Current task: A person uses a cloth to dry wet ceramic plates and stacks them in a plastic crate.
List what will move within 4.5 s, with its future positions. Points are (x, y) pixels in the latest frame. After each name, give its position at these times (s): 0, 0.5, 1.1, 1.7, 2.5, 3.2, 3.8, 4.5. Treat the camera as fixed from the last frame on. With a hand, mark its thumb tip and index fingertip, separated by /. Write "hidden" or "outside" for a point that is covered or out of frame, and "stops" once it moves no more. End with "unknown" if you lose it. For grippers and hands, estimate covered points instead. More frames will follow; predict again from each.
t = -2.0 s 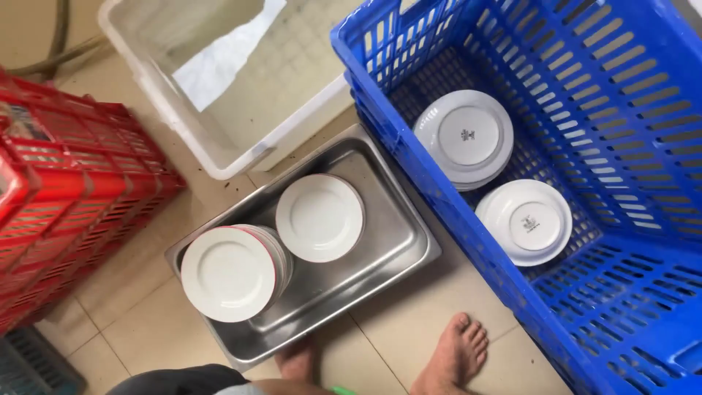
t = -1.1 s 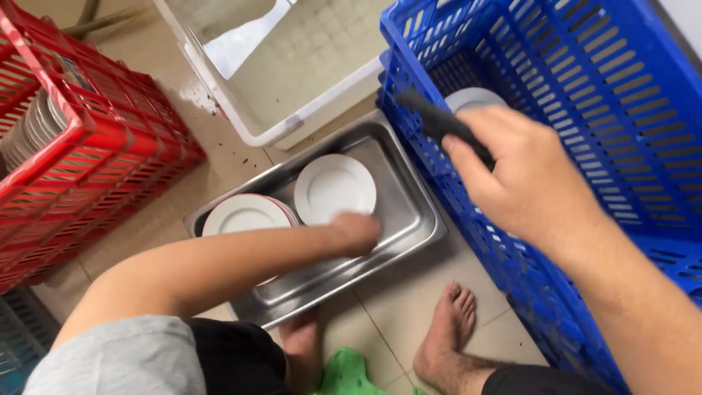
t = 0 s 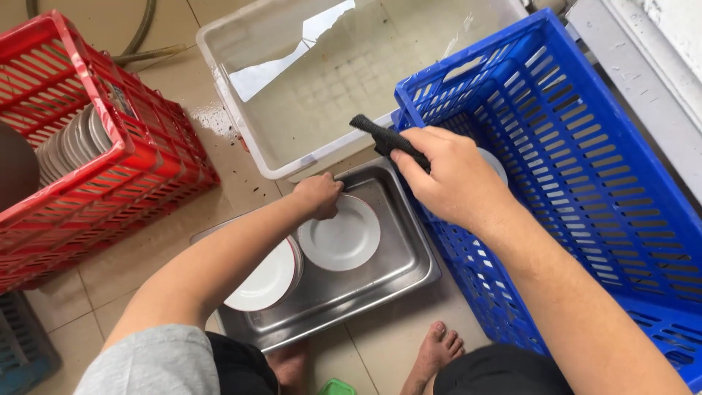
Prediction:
white red-rimmed ceramic plate: (339, 232) (338, 246) (296, 297) (227, 261) (308, 281) (262, 228) (291, 260) (259, 232)
black drying cloth: (391, 142) (384, 171) (280, 248) (235, 236) (299, 216) (308, 221) (324, 155) (275, 261)
left hand: (327, 205)/(328, 192) (336, 245)/(345, 236) (251, 205)/(280, 189) (198, 186)/(233, 172) (260, 180)/(296, 175) (220, 164)/(258, 154) (243, 171)/(279, 169) (220, 166)/(258, 162)
right hand: (401, 149)/(395, 155) (393, 188)/(388, 192) (329, 290)/(278, 250) (295, 276)/(245, 256) (349, 221)/(299, 192) (343, 245)/(306, 234) (342, 199)/(327, 156) (298, 297)/(271, 256)

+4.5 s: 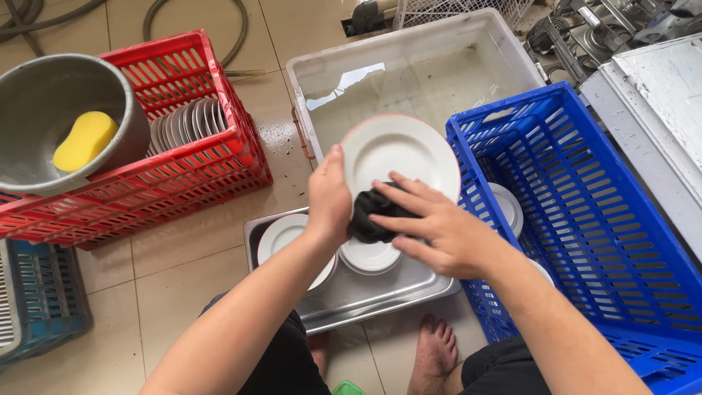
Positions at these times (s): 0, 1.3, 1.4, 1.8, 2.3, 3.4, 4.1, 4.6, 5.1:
white red-rimmed ceramic plate: (398, 174) (411, 184) (393, 171) (408, 159) (404, 182) (384, 170) (398, 198) (398, 185) (377, 164)
black drying cloth: (375, 215) (378, 155) (359, 185) (455, 124) (401, 130) (407, 127) (386, 150) (416, 134) (429, 136)
left hand: (341, 145)/(364, 149) (352, 146)/(375, 153) (333, 143)/(353, 145) (354, 136)/(359, 142) (365, 148)/(384, 150) (323, 138)/(345, 150) (357, 147)/(372, 165) (343, 150)/(359, 167) (315, 133)/(334, 145)
right hand: (391, 242)/(370, 213) (370, 202)/(388, 143) (359, 259)/(353, 184) (423, 154)/(428, 136) (407, 157)/(413, 120) (413, 157)/(402, 136) (404, 162)/(392, 136) (431, 154)/(421, 130) (431, 164)/(416, 145)

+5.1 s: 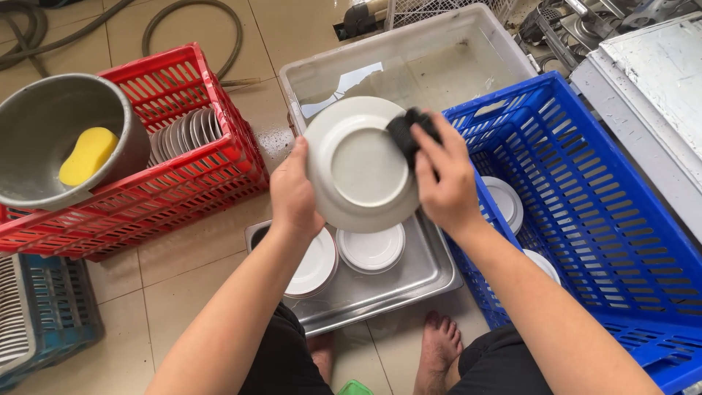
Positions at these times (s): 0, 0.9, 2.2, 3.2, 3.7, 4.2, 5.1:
white red-rimmed ceramic plate: (364, 165) (394, 183) (378, 172) (389, 175) (381, 172) (417, 168) (415, 200)
black drying cloth: (410, 134) (351, 180) (378, 196) (391, 147) (364, 211) (500, 126) (378, 173)
left hand: (301, 138)/(321, 148) (338, 151)/(357, 167) (337, 139)/(368, 160) (335, 144)/(365, 151) (320, 135)/(358, 135) (352, 160)/(362, 161) (366, 169)/(378, 173)
right hand: (414, 161)/(399, 143) (363, 193)/(348, 179) (387, 199)/(388, 190) (407, 167)/(390, 141) (381, 214)/(355, 197) (480, 126)/(482, 131) (392, 181)/(380, 161)

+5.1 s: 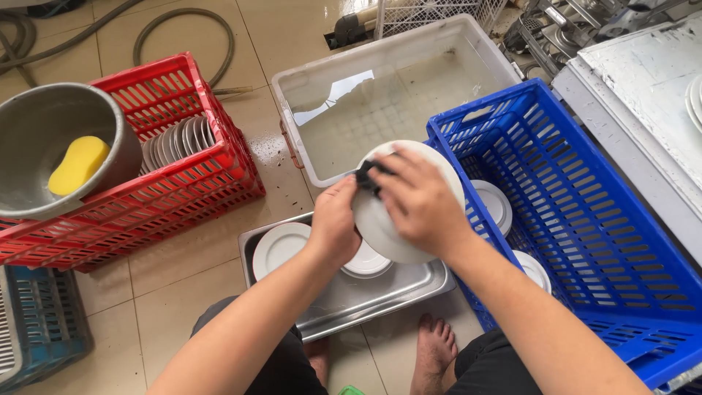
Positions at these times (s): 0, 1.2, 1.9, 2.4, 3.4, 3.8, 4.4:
white red-rimmed ceramic plate: (407, 202) (409, 205) (399, 203) (384, 177) (389, 191) (392, 202) (412, 203)
black drying cloth: (371, 176) (415, 148) (393, 152) (421, 143) (378, 219) (402, 183) (376, 174)
left hand: (358, 173)/(371, 176) (356, 178)/(365, 180) (356, 177)/(369, 179) (320, 160)/(331, 158) (326, 148)/(379, 170) (354, 168)/(383, 167) (362, 172)/(390, 172)
right hand: (384, 184)/(372, 164) (434, 161)/(430, 124) (404, 173)/(399, 154) (425, 159)/(414, 138) (401, 228)/(380, 202) (398, 208)/(387, 165) (398, 188)/(389, 149)

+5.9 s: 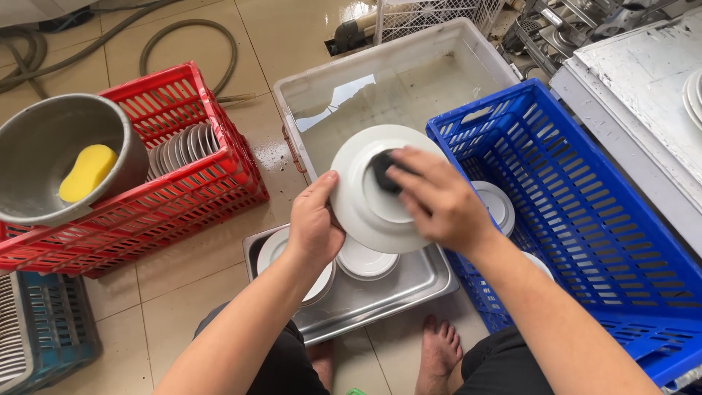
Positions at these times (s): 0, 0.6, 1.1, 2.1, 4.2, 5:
white red-rimmed ceramic plate: (391, 189) (390, 180) (402, 178) (530, 149) (466, 215) (482, 208)
black drying cloth: (386, 170) (399, 185) (370, 222) (495, 281) hidden hidden
left hand: (332, 174)/(343, 171) (327, 173)/(336, 168) (340, 175)/(345, 175) (484, 113)/(492, 116) (484, 187)/(477, 188) (496, 201)/(499, 182)
right hand: (391, 200)/(377, 183) (409, 211)/(395, 200) (384, 234)/(373, 229) (508, 287)/(496, 272) unknown

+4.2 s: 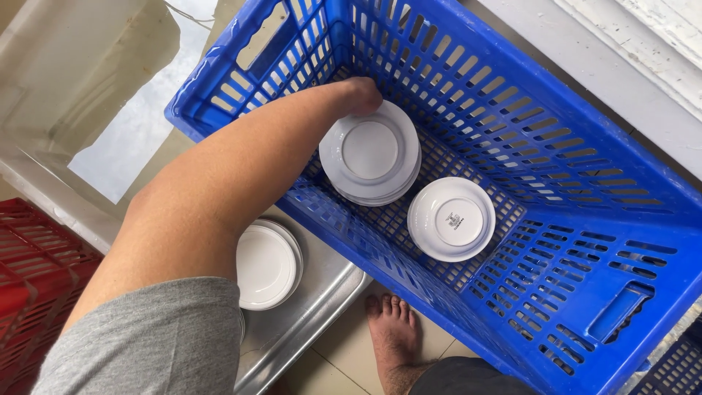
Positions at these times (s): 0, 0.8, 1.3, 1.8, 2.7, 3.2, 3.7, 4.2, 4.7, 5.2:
white red-rimmed ceramic plate: (370, 148) (372, 154) (372, 154) (371, 155) (364, 165) stops
black drying cloth: hidden hidden hidden hidden hidden outside outside (144, 366) (173, 361) (164, 368)
left hand: (377, 100)/(371, 103) (385, 138)/(382, 100) (385, 138)/(380, 100) (382, 138)/(369, 115) (399, 111)/(381, 77) (161, 280)/(146, 179) outside (153, 295)/(146, 273) (233, 267)/(227, 247) (215, 273)/(216, 258)

